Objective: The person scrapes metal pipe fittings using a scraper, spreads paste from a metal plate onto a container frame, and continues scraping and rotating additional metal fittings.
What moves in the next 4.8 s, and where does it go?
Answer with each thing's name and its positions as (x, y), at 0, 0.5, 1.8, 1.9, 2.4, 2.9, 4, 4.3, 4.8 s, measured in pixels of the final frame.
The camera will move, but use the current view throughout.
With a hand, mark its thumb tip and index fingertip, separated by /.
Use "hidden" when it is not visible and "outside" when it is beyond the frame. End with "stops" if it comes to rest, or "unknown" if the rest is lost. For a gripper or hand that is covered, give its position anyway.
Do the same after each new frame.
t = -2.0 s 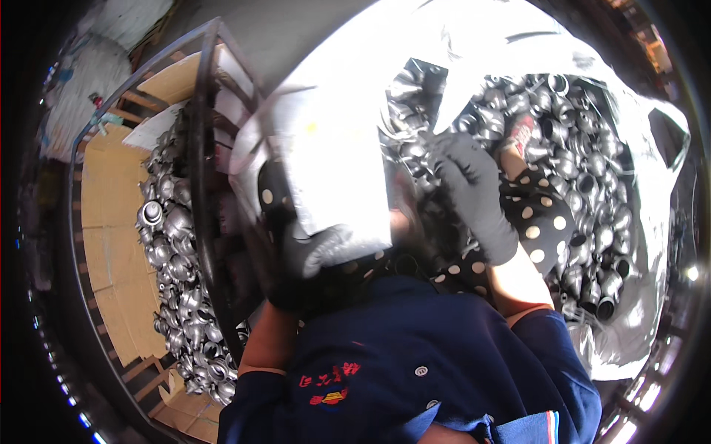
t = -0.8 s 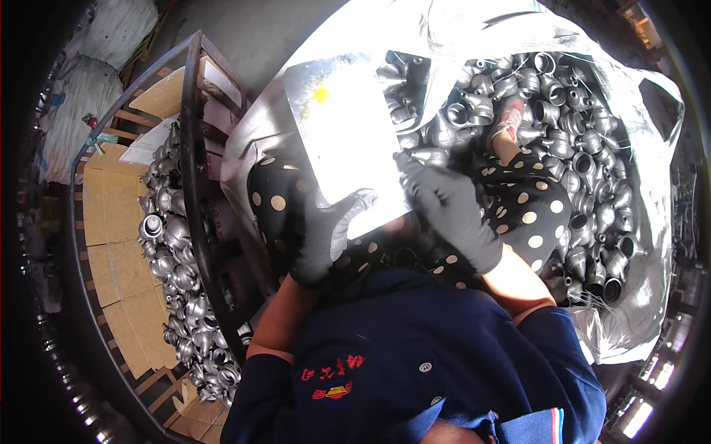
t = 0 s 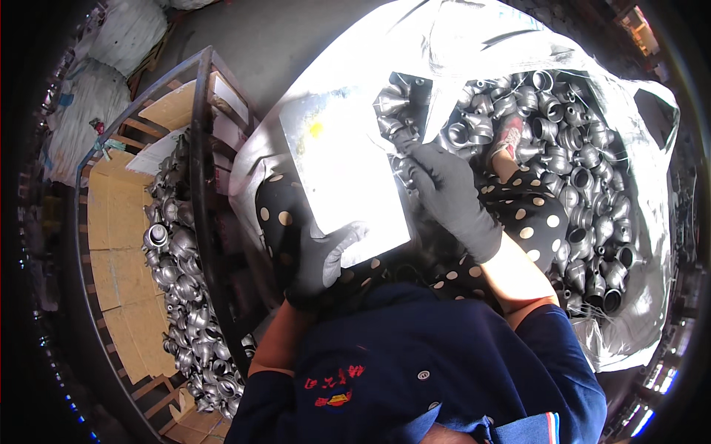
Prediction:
metal plate with yellow paste spot: (344, 175) (335, 183) (304, 225) stops
thin metal scraper knife: (398, 149) (374, 148) (316, 184) (316, 185) (315, 183) (315, 184) (307, 204) (302, 205) (307, 190)
left hand: (359, 231)/(361, 216) (352, 238)/(351, 224) (329, 280)/(323, 265) (328, 278)/(323, 264) (318, 270)/(326, 258) (321, 270)/(320, 256) (327, 276)/(327, 265) (312, 272)/(321, 263) (317, 273)/(321, 260)
right hand: (411, 168)/(399, 139) (392, 175)/(375, 148) (339, 206)/(316, 186) (342, 213)/(320, 192) (340, 202)/(317, 186) (335, 209)/(317, 195) (329, 213)/(309, 197) (319, 213)/(300, 201) (329, 203)/(306, 191)

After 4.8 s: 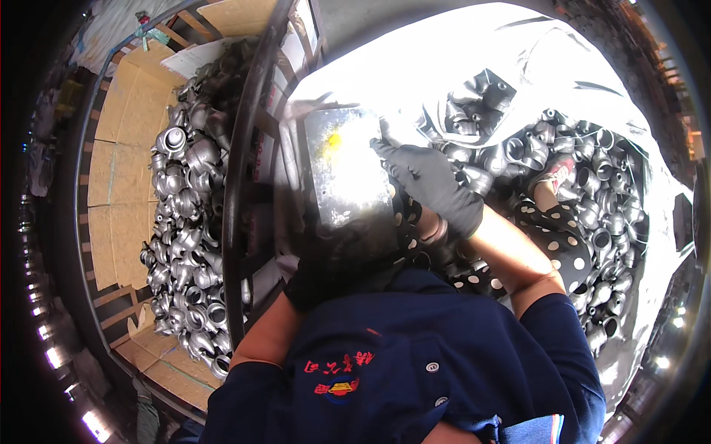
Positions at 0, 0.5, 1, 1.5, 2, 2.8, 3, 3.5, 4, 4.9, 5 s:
metal plate with yellow paste spot: (351, 178) (353, 178) (353, 179) (354, 177) (362, 162) (369, 158) (372, 158) (368, 161) (365, 164) (363, 171) (362, 171)
thin metal scraper knife: (373, 143) (378, 130) (373, 145) (367, 166) (365, 195) (369, 184) (398, 147) (371, 184) (388, 147) (377, 158) (402, 141)
left hand: (349, 232)/(356, 221) (327, 210)/(351, 210) (321, 207)/(348, 209) (321, 209)/(350, 210) (358, 210)/(369, 198) (377, 211)/(378, 197) (377, 210)/(378, 197) (377, 208)/(377, 195) (371, 213)/(371, 201) (370, 219)/(369, 210) (368, 218)/(367, 204)
right hand: (390, 165)/(373, 144) (391, 156)/(379, 139) (388, 170)/(375, 149) (388, 183)/(370, 171) (400, 220)/(373, 199) (393, 196)/(375, 177) (399, 172)/(390, 158) (393, 197)/(375, 185) (391, 164)/(382, 155) (389, 179)/(380, 167) (400, 168)/(394, 151)

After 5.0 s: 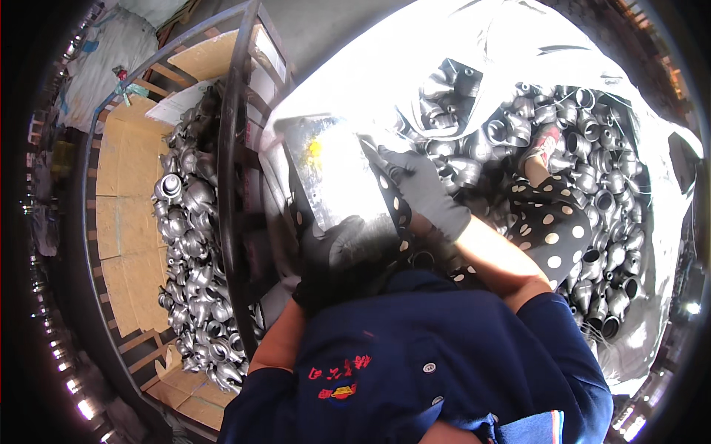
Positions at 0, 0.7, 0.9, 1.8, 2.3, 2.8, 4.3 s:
metal plate with yellow paste spot: (342, 185) (342, 185) (343, 186) (356, 168) (402, 156) (437, 151) (431, 145)
thin metal scraper knife: (374, 149) (361, 128) (354, 130) (416, 153) (468, 155) (483, 173) (461, 173)
left hand: (356, 228)/(353, 215) (358, 228)/(356, 217) (359, 232)/(358, 219) (356, 207)/(356, 189) (391, 205)/(396, 190) (426, 199)/(428, 183) (434, 166)/(444, 165)
right hand: (378, 175)/(370, 160) (364, 146)/(356, 135) (366, 152)/(354, 146) (429, 166)/(421, 159) (486, 180)/(480, 165) (488, 204)/(488, 180) (463, 201)/(464, 174)

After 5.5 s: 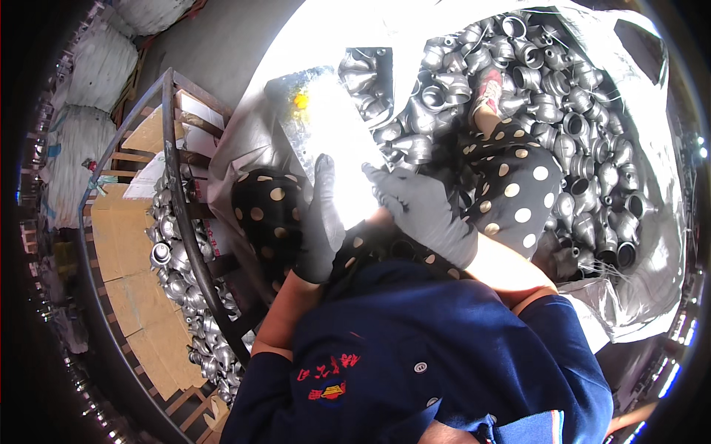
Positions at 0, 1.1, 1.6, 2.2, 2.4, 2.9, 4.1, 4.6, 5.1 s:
metal plate with yellow paste spot: (331, 147) (332, 149) (334, 147) (331, 149) (328, 153) (330, 150) (361, 141) (351, 159) (344, 143)
thin metal scraper knife: (367, 168) (368, 166) (364, 161) (383, 156) (411, 130) (380, 162) (411, 156) (406, 140) (421, 134)
left hand: (329, 162)/(350, 151) (329, 162)/(355, 158) (322, 163)/(351, 154) (317, 168)/(332, 155) (321, 174)/(337, 156) (316, 169)/(335, 157) (337, 160)/(343, 146) (335, 165)/(343, 154) (321, 159)/(319, 154)
right hand: (387, 185)/(373, 163) (389, 179)/(375, 161) (396, 193)/(372, 167) (396, 172)/(377, 150) (419, 156)/(407, 127) (402, 171)/(380, 150) (394, 173)/(385, 174) (415, 159)/(404, 153) (429, 158)/(418, 139)

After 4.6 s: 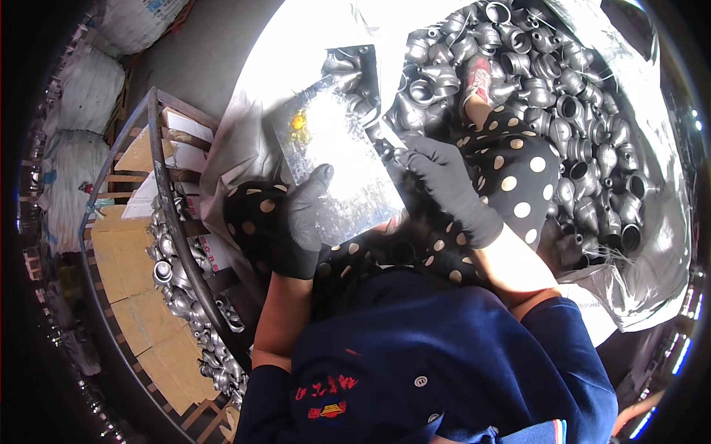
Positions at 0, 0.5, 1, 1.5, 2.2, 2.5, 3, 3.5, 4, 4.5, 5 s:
metal plate with yellow paste spot: (339, 163) (327, 150) (342, 155) (374, 160) (484, 139) (514, 153) (541, 181) (557, 177) (557, 181) (553, 188) (534, 164)
thin metal scraper knife: (393, 139) (408, 132) (402, 167) (468, 95) (514, 163) (521, 178) (536, 210) (556, 216) (557, 228) (548, 219) (530, 198)
left hand: (323, 171)/(331, 159) (305, 168)/(304, 162) (316, 171)/(319, 155) (357, 189)/(362, 174) (435, 126)/(445, 121) (482, 136)/(477, 112) (494, 131)/(496, 130) (489, 194)/(500, 177) (494, 194)/(506, 186) (495, 206)/(503, 189) (489, 221)/(499, 211)
right hand: (405, 158)/(393, 152) (420, 155)/(406, 137) (425, 174)/(416, 179) (452, 103)/(445, 112) (496, 182)/(487, 187) (506, 199)/(495, 187) (526, 223)/(517, 229) (541, 226)/(534, 236) (544, 228)/(539, 233) (536, 214)/(537, 216) (518, 188)/(518, 195)

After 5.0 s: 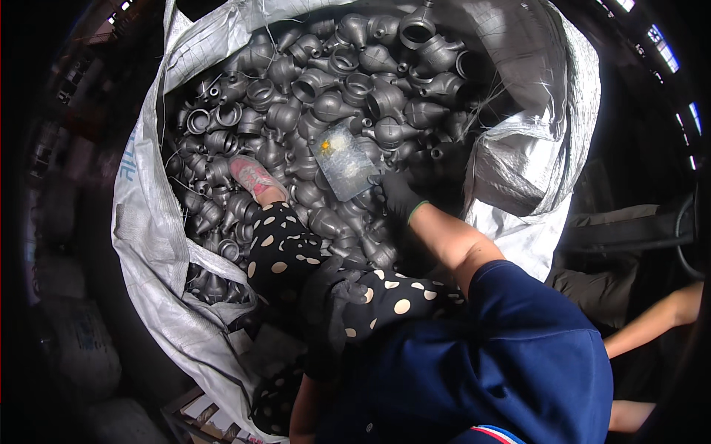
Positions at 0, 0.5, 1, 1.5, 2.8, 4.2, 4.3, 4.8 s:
metal plate with yellow paste spot: (344, 162) (346, 162) (346, 162) (346, 162) (273, 162) (180, 436) (181, 431) (184, 430)
thin metal scraper knife: (384, 169) (396, 194) hidden hidden (374, 143) (232, 298) (230, 302) (237, 290)
left hand: (344, 291)/(342, 272) (339, 276)/(336, 254) (334, 279)/(331, 256) (336, 284)/(326, 261) (291, 284)/(263, 261) (198, 423)/(193, 426) (205, 425)/(202, 428) (211, 425)/(207, 426)
right hand: (368, 178)/(375, 183) (386, 200)/(385, 207) (368, 254)/(361, 258) (375, 205)/(373, 213) (373, 172)/(372, 177) (251, 314)/(249, 315) (249, 316)/(246, 319) (255, 306)/(252, 310)

